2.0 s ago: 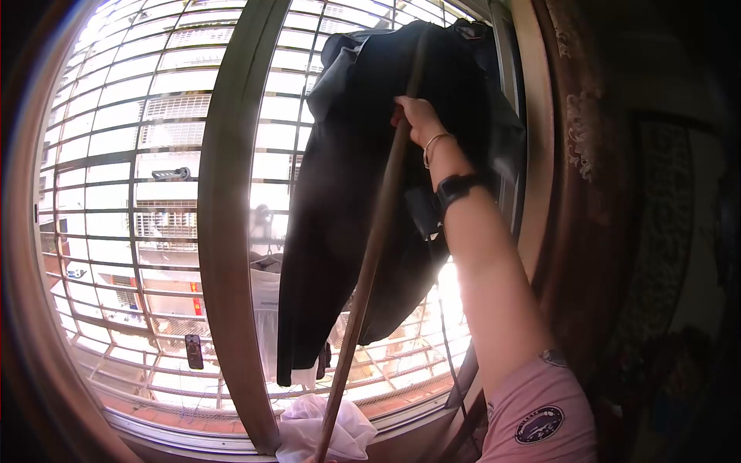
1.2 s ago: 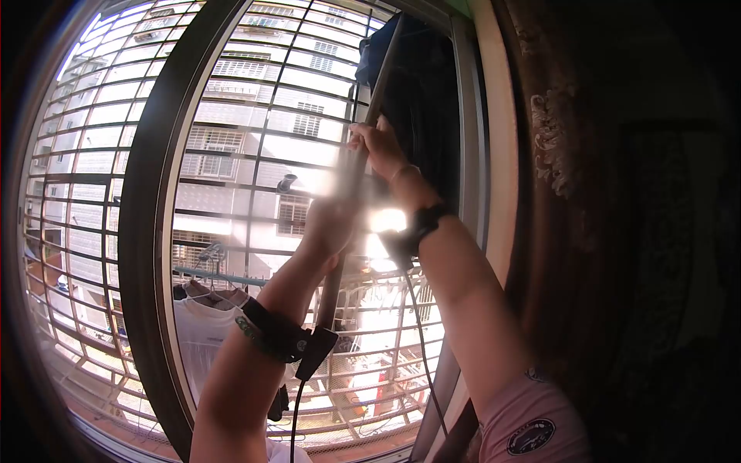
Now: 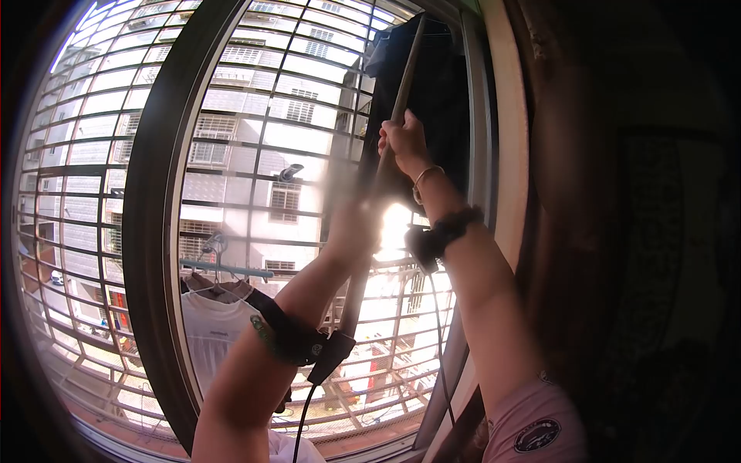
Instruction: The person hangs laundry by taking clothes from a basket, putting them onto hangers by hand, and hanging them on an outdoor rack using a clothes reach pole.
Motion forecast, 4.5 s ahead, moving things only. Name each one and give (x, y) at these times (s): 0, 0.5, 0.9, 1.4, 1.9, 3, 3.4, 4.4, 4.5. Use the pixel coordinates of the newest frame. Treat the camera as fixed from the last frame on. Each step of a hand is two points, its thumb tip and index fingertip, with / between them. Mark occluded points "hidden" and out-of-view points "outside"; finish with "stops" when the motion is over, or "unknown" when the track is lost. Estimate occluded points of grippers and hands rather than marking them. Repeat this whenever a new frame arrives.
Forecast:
wooden clothes reach pole: (380, 185) (404, 165) (424, 182) (414, 200) (368, 297) outside outside outside outside
left hand: (392, 202)/(388, 206) (418, 193)/(411, 197) (441, 229)/(436, 221) (431, 270)/(421, 251) outside unknown
right hand: (383, 119)/(387, 117) (397, 97)/(400, 95) (410, 114)/(414, 111) (404, 125)/(409, 120) (366, 191)/(373, 201) outside outside unknown

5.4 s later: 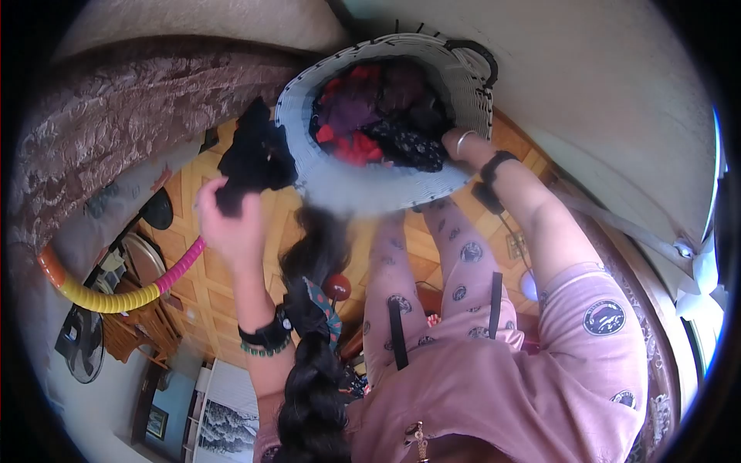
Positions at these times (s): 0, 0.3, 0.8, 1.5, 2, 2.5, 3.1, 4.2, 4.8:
small black garment with a bow: (255, 156) (273, 175) (296, 170) hidden hidden hidden hidden hidden hidden
purple underwear: (351, 106) (351, 106) (432, 158) hidden hidden hidden (221, 389) (311, 233) (330, 249)
black floral garment: (408, 145) (408, 145) (408, 145) (408, 145) (408, 145) (408, 145) (408, 145) outside outside
left hand: (248, 191)/(227, 177) (249, 222)/(225, 207) (304, 207)/(285, 193) unknown
right hand: (450, 149)/(446, 142) (374, 129)/(364, 121) (450, 181)/(452, 165) unknown

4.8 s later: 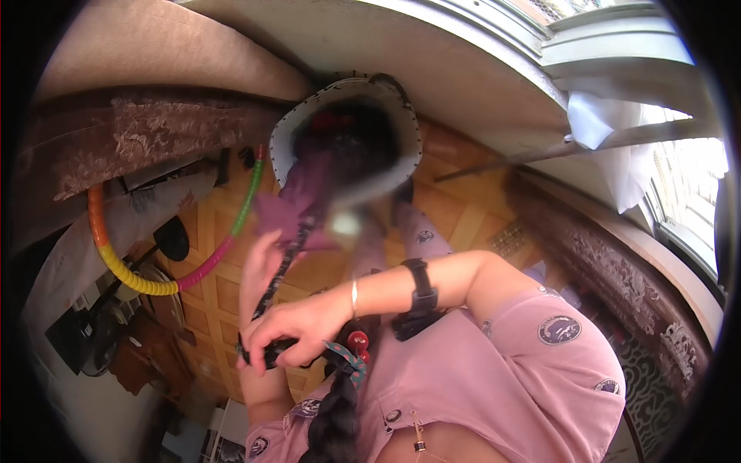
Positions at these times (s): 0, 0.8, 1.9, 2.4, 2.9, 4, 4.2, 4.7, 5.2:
purple underwear: (299, 203) (238, 230) (344, 159) stops
black floral garment: (295, 249) (304, 179) (471, 344) (560, 396) (596, 444) (604, 423) (597, 416) (602, 393) (596, 441)
left hand: (280, 234)/(289, 214) (223, 290)/(215, 244) (398, 360)/(403, 330) outside outside (603, 416)/(607, 404) (628, 454)/(636, 438) unknown
right hand: (286, 368)/(271, 376) (342, 178)/(330, 151) unknown

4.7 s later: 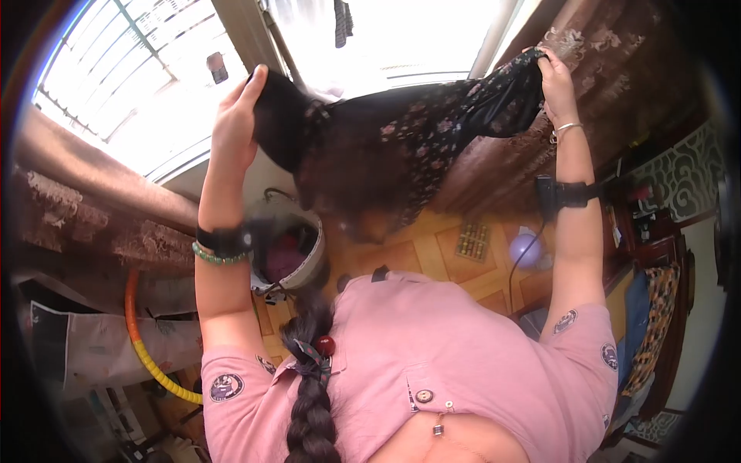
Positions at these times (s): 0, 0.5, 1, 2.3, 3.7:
black floral garment: (388, 145) (361, 138) (393, 157) (346, 131) (392, 135)
left hand: (262, 69)/(274, 70) (389, 12)/(392, 32) (347, 60)/(355, 62) (227, 1)/outside (317, 100)/(325, 82)
right hand: (536, 53)/(525, 47) (407, 136)/(410, 75) (482, 115)/(413, 97) (449, 219)/(429, 201) (435, 40)/(404, 20)

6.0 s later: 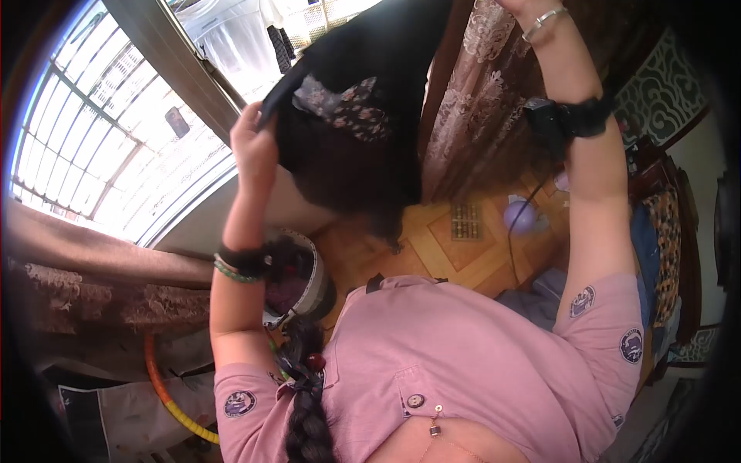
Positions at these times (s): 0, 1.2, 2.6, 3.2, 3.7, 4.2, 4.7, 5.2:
black floral garment: hidden (337, 132) (197, 194) (213, 158) (225, 121) (228, 105) (175, 149) (187, 175)
light blue wire hanger: hidden hidden hidden (282, 90) (305, 69) (383, 25) (359, 45) (243, 101)

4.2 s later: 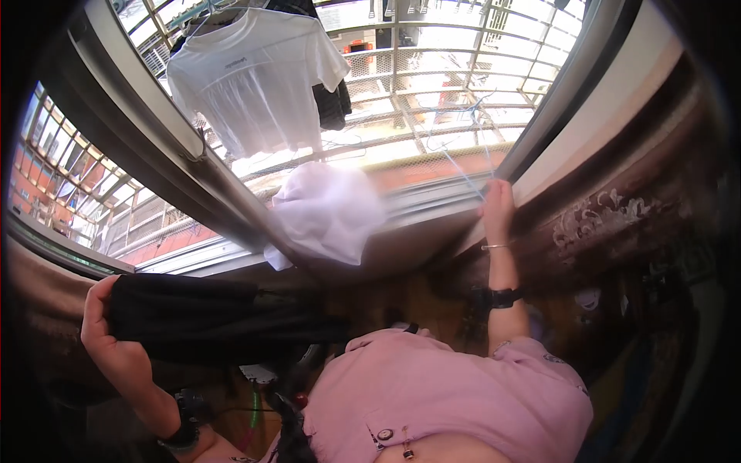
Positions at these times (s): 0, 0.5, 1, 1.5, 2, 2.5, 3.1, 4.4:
black floral garment: (214, 318) (161, 354) (179, 356) (186, 386) (182, 364) (178, 379) (175, 390) (175, 380)
light blue wire hanger: (465, 145) (418, 233) (230, 351) (167, 343) (191, 320) (132, 288) (123, 292) (126, 338)
left hand: (123, 316)/(117, 276) (84, 313)/(83, 274) (105, 293)/(100, 271) (116, 325)/(109, 327) (88, 328)/(78, 322) (67, 364)/(59, 357) (68, 381)/(62, 374) (106, 377)/(101, 374)
right hand: (492, 180)/(484, 183) (458, 165)/(433, 164) (241, 324)/(263, 337) (154, 317)/(169, 302) (233, 312)/(229, 287) (274, 284)/(265, 282) (245, 300)/(234, 278) (158, 293)/(152, 281)

